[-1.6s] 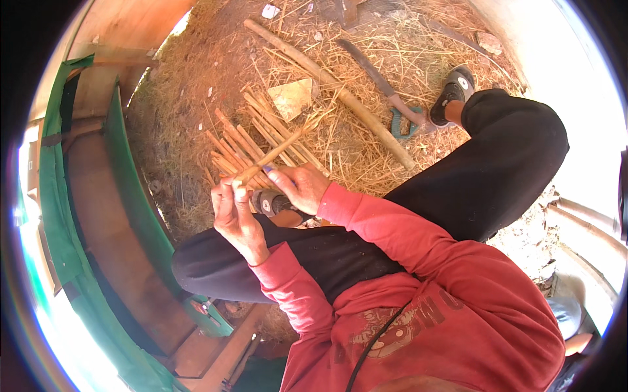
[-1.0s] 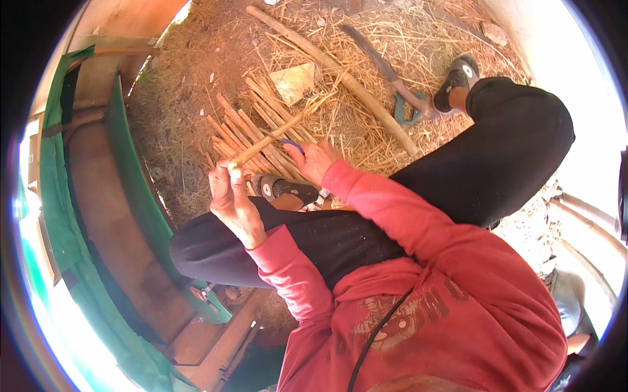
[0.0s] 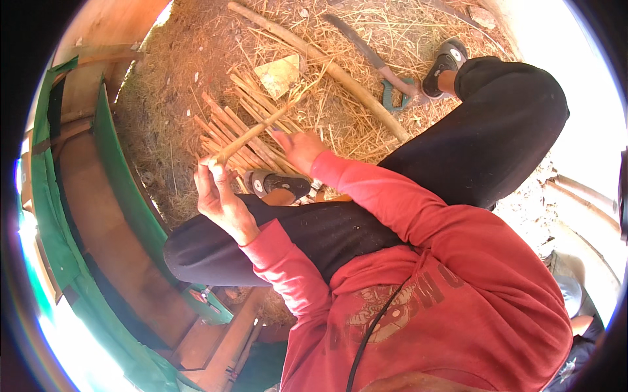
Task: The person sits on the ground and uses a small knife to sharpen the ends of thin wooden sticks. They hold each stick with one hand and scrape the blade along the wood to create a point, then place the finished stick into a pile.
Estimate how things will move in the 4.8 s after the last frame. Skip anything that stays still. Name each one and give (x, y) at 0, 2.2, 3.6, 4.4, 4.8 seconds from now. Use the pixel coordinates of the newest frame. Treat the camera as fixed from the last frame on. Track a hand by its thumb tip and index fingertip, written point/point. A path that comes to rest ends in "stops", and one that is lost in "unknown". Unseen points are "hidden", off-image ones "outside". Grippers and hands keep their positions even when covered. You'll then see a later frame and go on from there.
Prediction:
flat bamboo stick: (254, 132) (249, 110) (203, 76) (210, 83) (208, 82)
blue utility knife: (275, 128) (341, 143) stops
machete with wooden handle: (372, 57) (372, 57) (265, 78) (294, 99) (278, 90)
left hand: (218, 159)/(216, 151) (198, 118)/(194, 114) (175, 72)/(160, 74) stops
right hand: (269, 139)/(280, 149) (334, 119)/(343, 111) (308, 124)/(312, 114) (319, 127)/(325, 121) (314, 124)/(322, 124)

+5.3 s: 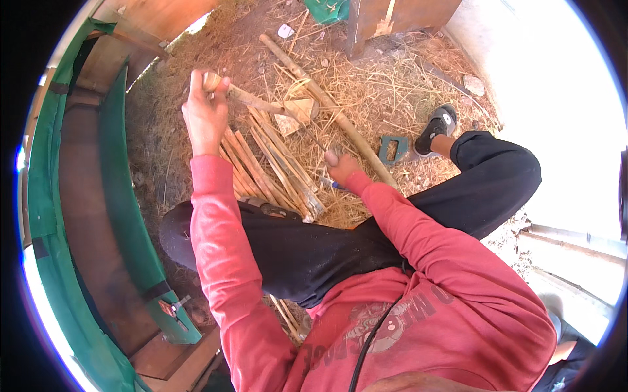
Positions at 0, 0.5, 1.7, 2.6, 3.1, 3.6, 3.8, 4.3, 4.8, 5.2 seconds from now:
flat bamboo stick: (249, 99) (250, 96) (251, 98) (247, 98) (250, 106) (253, 105) (259, 104) (255, 95) (251, 129) (272, 161)
blue utility knife: (336, 185) (336, 185) (336, 185) (336, 185) (336, 185) (334, 189) (331, 174) (345, 147) (287, 132) (293, 133)
machete with wooden handle: (316, 135) (290, 101) (323, 139) (309, 118) (338, 134) stops
left hand: (224, 75)/(211, 73) (223, 74)/(209, 72) (218, 74)/(203, 71) (218, 73)/(203, 72) (220, 85)/(207, 81) (230, 89)/(218, 88) (241, 86)/(230, 86) (219, 89)/(209, 85) (229, 134)/(221, 133) (259, 164)/(250, 162)
right hand: (325, 166)/(333, 165) (311, 155)/(317, 151) (335, 174)/(340, 170) (309, 161)/(318, 159) (346, 160)/(350, 152) (341, 193)/(341, 187) (334, 183)/(338, 176) (343, 150)/(347, 149) (290, 141)/(285, 134) (291, 147)/(285, 137)

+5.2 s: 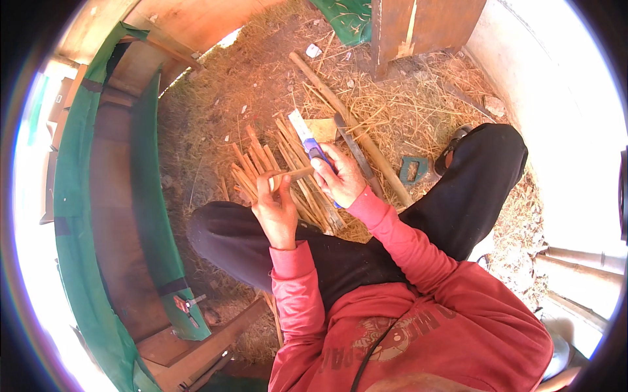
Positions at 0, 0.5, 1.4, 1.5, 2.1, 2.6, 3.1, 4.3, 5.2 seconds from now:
flat bamboo stick: (295, 174) (303, 167) (299, 155) (310, 160) (311, 162) (313, 161) hidden (288, 177) (296, 169)
blue utility knife: (314, 150) (321, 152) (316, 164) (312, 168) (327, 163) (383, 154) (392, 143) (297, 191) (336, 158)
left hand: (283, 176)/(275, 174) (296, 166)/(278, 168) (282, 148)/(279, 154) (278, 159)/(283, 159) (266, 166)/(284, 168) (295, 141)/(296, 149) (335, 147)/(327, 159) (249, 179)/(260, 191) (278, 172)/(262, 171)
right hand: (313, 163)/(308, 154) (323, 166)/(322, 145) (326, 183)/(317, 155) (330, 199)/(316, 164) (342, 189)/(334, 152) (384, 153)/(385, 149) (394, 147)/(393, 144) (305, 203)/(307, 198) (331, 166)/(334, 165)

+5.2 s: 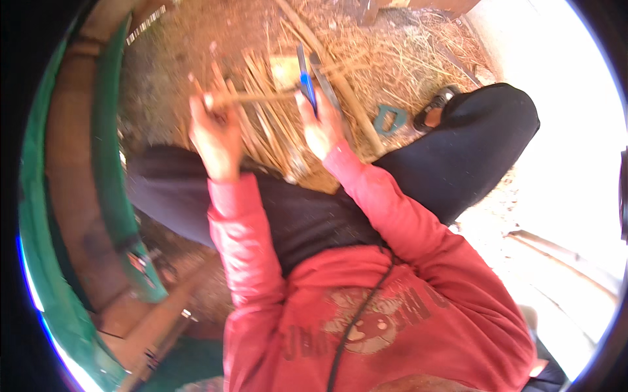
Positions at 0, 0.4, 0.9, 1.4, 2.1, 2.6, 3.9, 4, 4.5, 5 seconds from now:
blue utility knife: (307, 86) (309, 86) (258, 125) (255, 127) (263, 123) (256, 132) (254, 127) (248, 132) (275, 116) (255, 127)
left hand: (235, 100)/(217, 98) (244, 84)/(229, 75) (220, 111)/(210, 98) (226, 116)/(221, 109) (225, 120)/(222, 118) (222, 122)/(218, 121) (220, 117)/(216, 116) (221, 117)/(217, 115) (227, 118)/(224, 112) (225, 112)/(222, 111)
right hand: (300, 98)/(303, 98) (304, 100)/(309, 107) (259, 133)/(268, 133) (261, 132)/(268, 134) (261, 135)/(267, 138) (261, 137)/(271, 139) (255, 141)/(264, 137) (254, 143)/(264, 138) (268, 128)/(276, 128) (260, 132)/(266, 133)

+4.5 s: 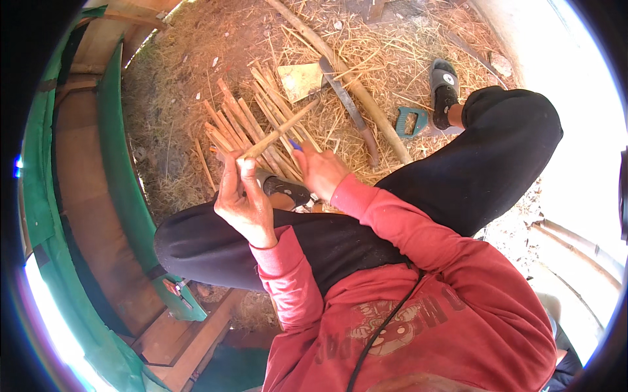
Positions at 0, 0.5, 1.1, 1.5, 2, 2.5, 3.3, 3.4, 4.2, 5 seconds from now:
flat bamboo stick: (281, 130) (279, 131) (279, 131) (278, 131) (281, 127) (275, 131) (270, 132) (269, 133) (263, 137) (269, 132)
blue utility knife: (295, 145) (276, 158) (283, 151) (292, 146) (294, 135) (277, 141) (301, 132) (294, 133) (296, 142) (292, 134)
left hand: (246, 160)/(241, 154) (243, 155)/(239, 151) (243, 160)/(240, 151) (241, 160)/(238, 149) (242, 154)/(241, 143) (237, 153)/(236, 146) (233, 149)/(233, 148) (232, 150)/(231, 149) (244, 140)/(235, 138) (229, 116)/(230, 129)
right hand: (290, 159)/(298, 156) (282, 165)/(288, 161) (288, 161)/(296, 156) (291, 155)/(298, 155) (289, 151)/(299, 149) (286, 146)/(296, 144) (295, 140)/(304, 139) (294, 140)/(302, 139) (298, 149)/(308, 150) (287, 146)/(299, 144)

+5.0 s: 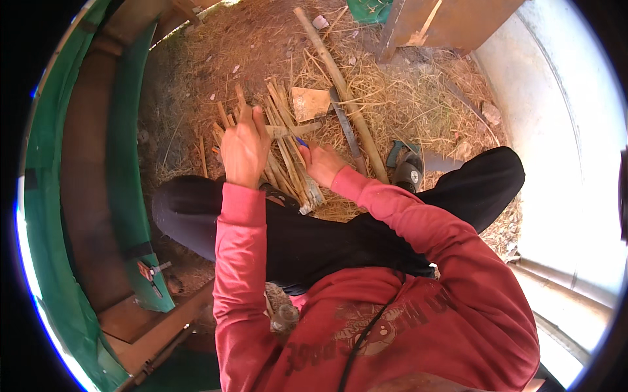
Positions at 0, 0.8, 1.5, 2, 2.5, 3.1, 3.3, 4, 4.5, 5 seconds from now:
blue utility knife: (301, 142) (290, 149) (298, 142) (307, 137) (310, 136) (282, 146) (281, 140) (282, 140) (291, 142) (284, 140)
left hand: (258, 109)/(254, 121) (255, 125)/(252, 139) (253, 121)/(249, 133) (249, 118)/(246, 130) (232, 123)/(231, 134) (239, 117)/(237, 129) (240, 118)/(238, 131) (241, 111)/(240, 126) (239, 116)/(237, 130) (246, 111)/(243, 125)
right hand: (295, 150)/(305, 153) (293, 154)/(300, 155) (300, 147)/(310, 147) (307, 143)/(315, 144) (309, 142)/(320, 142) (283, 148)/(290, 150) (280, 148)/(286, 149) (283, 147)/(290, 147) (287, 144)/(294, 141) (283, 147)/(288, 144)

